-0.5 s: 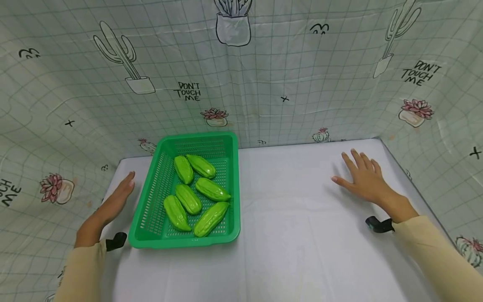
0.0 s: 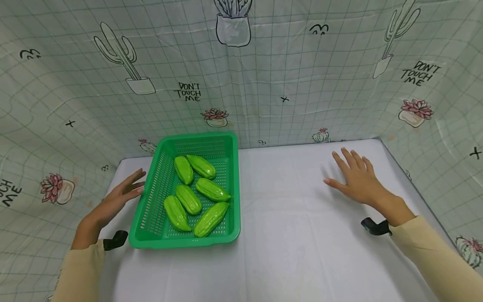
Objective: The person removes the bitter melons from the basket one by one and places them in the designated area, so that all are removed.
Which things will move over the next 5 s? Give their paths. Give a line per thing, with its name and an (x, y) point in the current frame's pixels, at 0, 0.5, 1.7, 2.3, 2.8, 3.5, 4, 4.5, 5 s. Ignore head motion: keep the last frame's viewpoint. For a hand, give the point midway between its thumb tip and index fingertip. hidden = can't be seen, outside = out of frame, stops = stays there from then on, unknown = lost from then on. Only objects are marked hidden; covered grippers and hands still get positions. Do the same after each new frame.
left hand: (147, 177) (151, 179) (151, 186) stops
right hand: (328, 167) (318, 168) (275, 172) (254, 175) (237, 176) (220, 179) (210, 182) (205, 186) unknown

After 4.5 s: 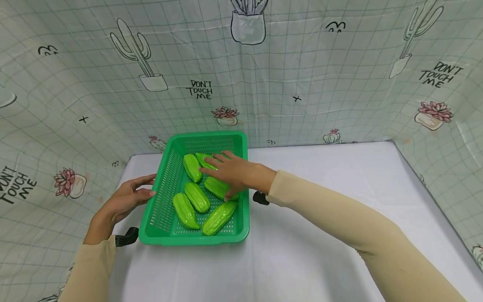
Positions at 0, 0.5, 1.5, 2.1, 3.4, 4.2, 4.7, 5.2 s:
green bitter melon: (218, 189) (218, 189) (217, 190) (218, 191) (216, 191) (214, 176) (227, 167) (252, 167)

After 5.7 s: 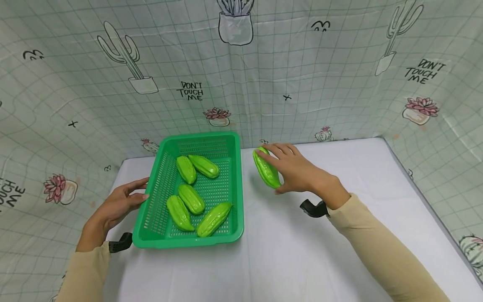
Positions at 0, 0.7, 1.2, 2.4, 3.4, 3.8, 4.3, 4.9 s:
green bitter melon: (266, 169) (287, 172) (293, 173) (297, 173) stops
right hand: (267, 173) (286, 175) (292, 174) (297, 174) (298, 174) (291, 173) (281, 176) (267, 180)

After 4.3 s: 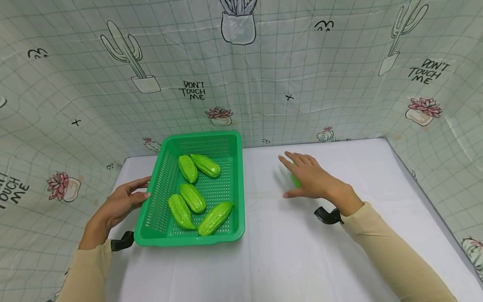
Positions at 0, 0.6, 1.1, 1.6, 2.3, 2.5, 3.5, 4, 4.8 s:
right hand: (283, 176) (269, 180) unknown

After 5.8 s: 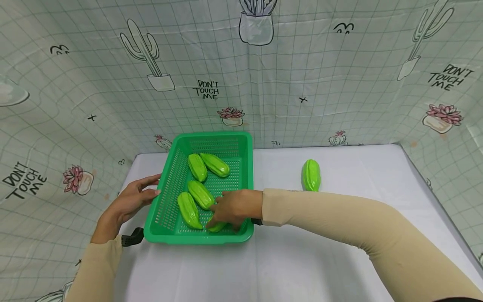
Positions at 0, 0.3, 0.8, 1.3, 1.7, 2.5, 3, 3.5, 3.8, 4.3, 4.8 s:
green bitter melon: (222, 221) (222, 218) (219, 214) (219, 214) (220, 223) (219, 226) (219, 226) (216, 219) (214, 212) (223, 191) (252, 185)
right hand: (223, 230) (223, 225) (217, 214) (210, 211) (211, 221) (219, 227) (218, 225) (217, 219) (213, 214) (222, 198) (252, 191)

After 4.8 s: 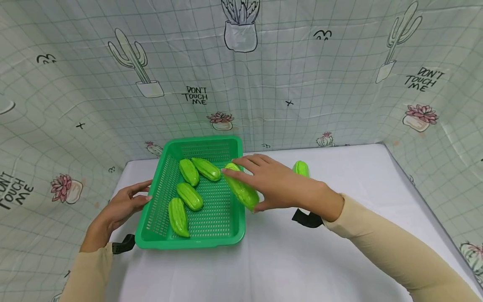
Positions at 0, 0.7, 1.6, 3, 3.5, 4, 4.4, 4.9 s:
green bitter melon: (241, 186) (288, 183) (312, 181) (320, 179) stops
right hand: (241, 193) (285, 186) (311, 183) (316, 177) (314, 177) (316, 177) (313, 174) (303, 176)

